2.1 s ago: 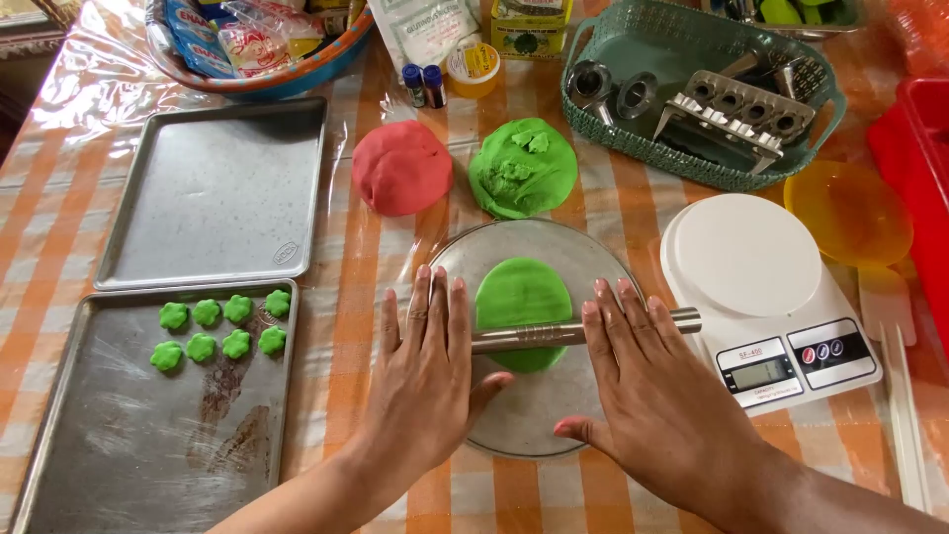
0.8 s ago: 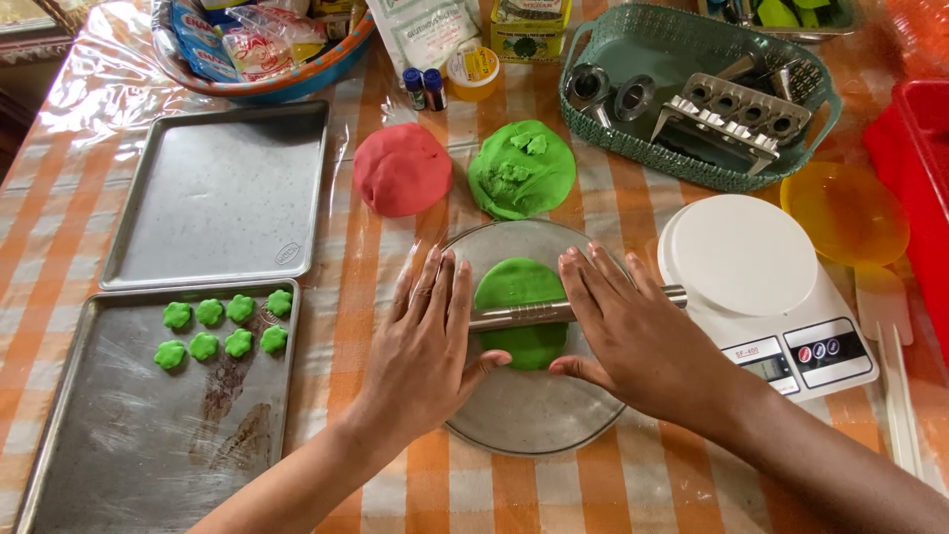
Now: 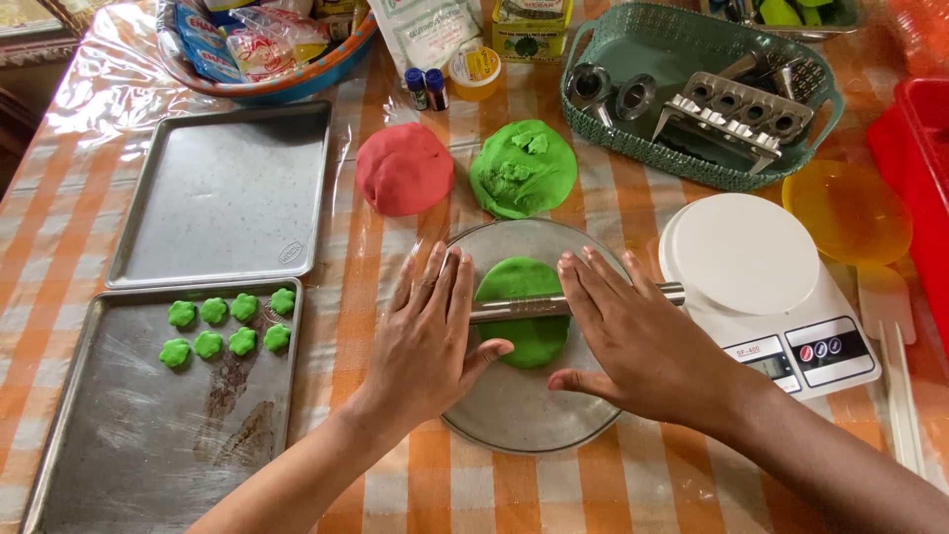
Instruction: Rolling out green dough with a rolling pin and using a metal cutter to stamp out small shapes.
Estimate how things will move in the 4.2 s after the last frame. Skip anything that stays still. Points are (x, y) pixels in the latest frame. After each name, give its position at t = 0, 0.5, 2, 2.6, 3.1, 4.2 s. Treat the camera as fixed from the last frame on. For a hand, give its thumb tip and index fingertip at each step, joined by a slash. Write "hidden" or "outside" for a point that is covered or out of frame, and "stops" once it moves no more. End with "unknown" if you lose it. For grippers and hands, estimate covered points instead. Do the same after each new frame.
steel rolling pin: (534, 307) (532, 304) (525, 285) (524, 273) (525, 265) (524, 316)
left hand: (514, 344)/(471, 259) (529, 371)/(481, 282) (535, 385)/(486, 285) (518, 356)/(476, 268) (510, 347)/(467, 267) (464, 354)/(471, 307)
right hand: (547, 389)/(556, 266) (559, 407)/(566, 288) (547, 392)/(560, 282) (554, 354)/(562, 259) (552, 352)/(564, 255) (631, 317)/(610, 291)

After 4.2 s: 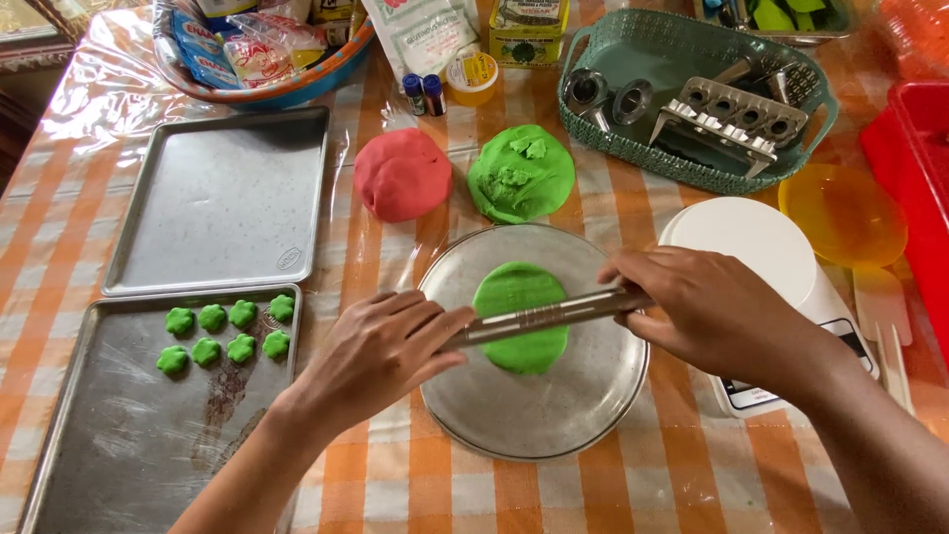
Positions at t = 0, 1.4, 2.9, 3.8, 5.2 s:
steel rolling pin: (522, 322) (527, 333) (520, 307) (516, 289) (516, 273)
left hand: (463, 360)/(470, 314) (521, 375)/(479, 280) (539, 395)/(512, 306) (524, 381)/(499, 292) (510, 360)/(474, 265)
right hand: (629, 322)/(608, 297) (537, 414)/(553, 292) (520, 394)/(520, 298) (515, 376)/(517, 272) (560, 357)/(562, 256)

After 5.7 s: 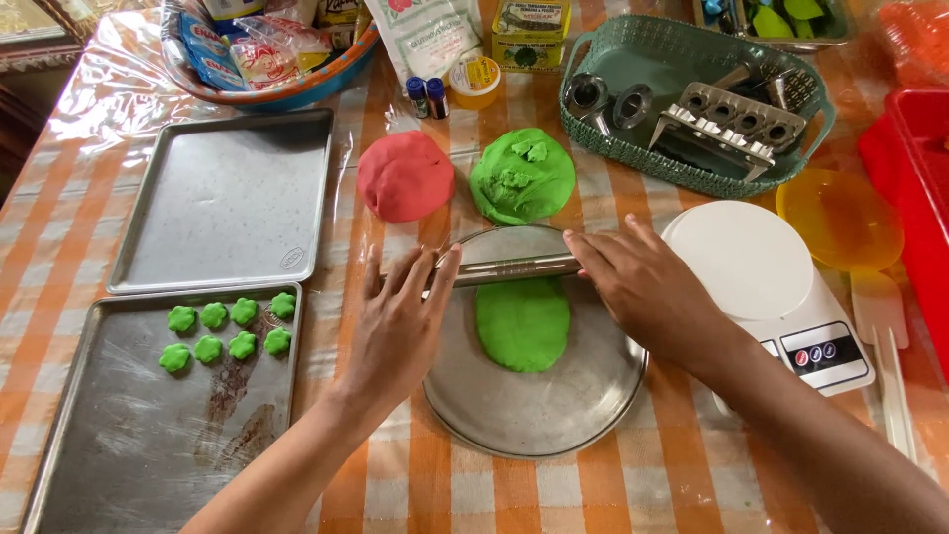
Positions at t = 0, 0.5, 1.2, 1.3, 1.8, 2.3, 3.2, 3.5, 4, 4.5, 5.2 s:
steel rolling pin: (516, 270) (514, 291) (532, 346) (535, 346) (536, 343) (534, 330) (530, 314) (532, 314) (529, 300) (525, 293) (521, 282)
left hand: (437, 300)/(454, 251) (452, 312)/(466, 280) (471, 347)/(468, 339) (481, 344)/(476, 300) (506, 389)/(480, 285) (511, 378)/(482, 275) (514, 375)/(492, 271) (523, 419)/(501, 302) (517, 376)/(499, 275) (515, 375)/(494, 274) (506, 352)/(480, 265)
right hand: (582, 279)/(568, 239) (598, 297)/(579, 269) (641, 346)/(586, 289) (564, 383)/(581, 285) (557, 417)/(576, 298) (561, 425)/(567, 307) (547, 397)/(562, 284) (564, 432)/(569, 308) (548, 378)/(561, 270) (547, 389)/(558, 278) (548, 366)/(556, 268)

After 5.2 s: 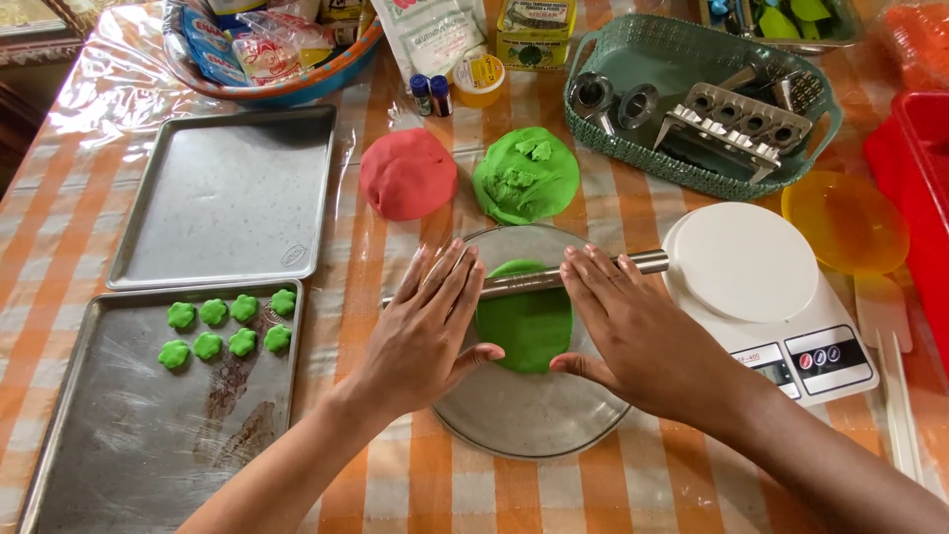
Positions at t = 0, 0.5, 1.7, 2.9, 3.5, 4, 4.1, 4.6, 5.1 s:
steel rolling pin: (525, 282) (525, 276) (521, 259) (530, 336) (533, 331) (531, 315) (531, 316) (527, 311) (526, 297)
left hand: (509, 352)/(484, 265) (504, 343)/(477, 266) (491, 325)/(469, 250) (486, 356)/(464, 308) (519, 397)/(486, 283) (524, 395)/(492, 282) (526, 401)/(496, 292) (526, 378)/(481, 269) (520, 365)/(482, 270)
right hand: (551, 367)/(560, 269) (557, 350)/(567, 257) (563, 312)/(568, 234) (641, 348)/(596, 291) (560, 425)/(578, 310) (564, 402)/(574, 290) (569, 408)/(576, 304) (554, 373)/(576, 266) (546, 394)/(569, 278)

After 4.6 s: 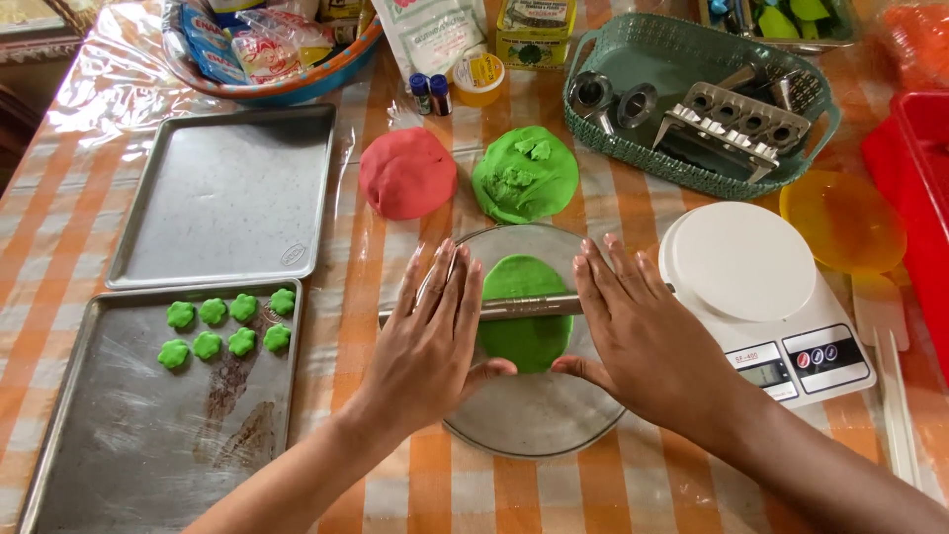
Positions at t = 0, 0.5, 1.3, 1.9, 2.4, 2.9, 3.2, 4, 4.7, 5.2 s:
steel rolling pin: (526, 307) (525, 293) (523, 277) (521, 267) (522, 261) (531, 345) (533, 339) (531, 317) (527, 298) (526, 287)
left hand: (525, 374)/(480, 265) (519, 361)/(481, 266) (515, 348)/(486, 266) (499, 340)/(472, 256) (419, 289)/(452, 252) (465, 373)/(458, 345) (472, 363)/(466, 313) (504, 378)/(498, 287) (507, 375)/(499, 291) (512, 372)/(493, 284)
right hand: (552, 369)/(575, 262) (544, 389)/(568, 273) (545, 352)/(555, 253) (559, 319)/(559, 245) (617, 267)/(568, 235) (645, 356)/(589, 316) (637, 340)/(585, 285) (541, 410)/(554, 298) (529, 386)/(535, 289) (535, 373)/(538, 281)

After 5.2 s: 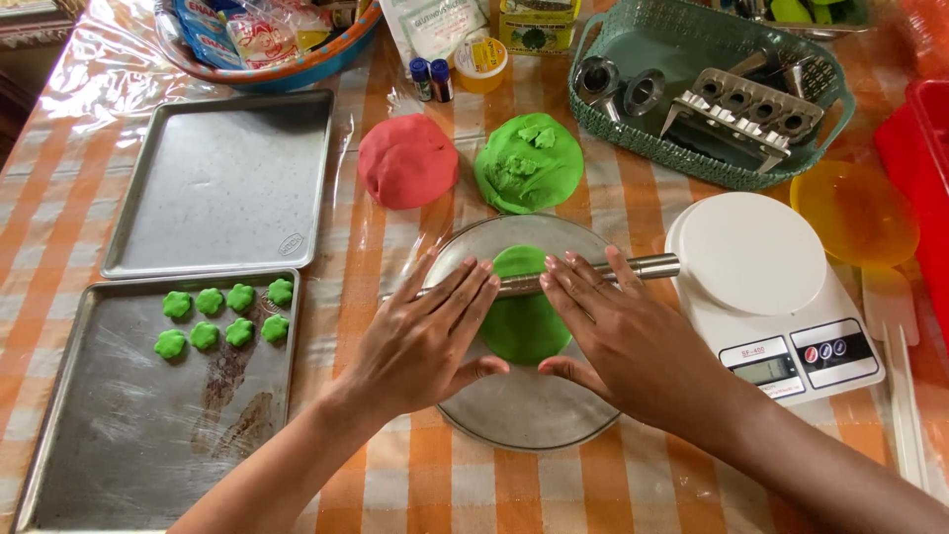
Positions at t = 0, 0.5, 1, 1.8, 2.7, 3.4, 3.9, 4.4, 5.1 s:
steel rolling pin: (529, 283) (529, 274) (527, 264) (528, 261) (542, 343) (538, 325) (538, 313) (532, 292) (528, 278)
left hand: (515, 370)/(496, 281) (522, 376)/(500, 282) (517, 369)/(496, 267) (411, 286)/(459, 251) (482, 362)/(471, 339) (478, 350)/(472, 314) (477, 336)/(469, 302) (468, 323)/(467, 285) (448, 288)/(468, 270)
right hand: (538, 371)/(542, 277) (533, 366)/(537, 270) (526, 350)/(529, 257) (621, 263)/(573, 233) (562, 398)/(522, 339) (565, 378)/(520, 324) (564, 372)/(520, 317) (530, 358)/(513, 284) (527, 343)/(515, 270)

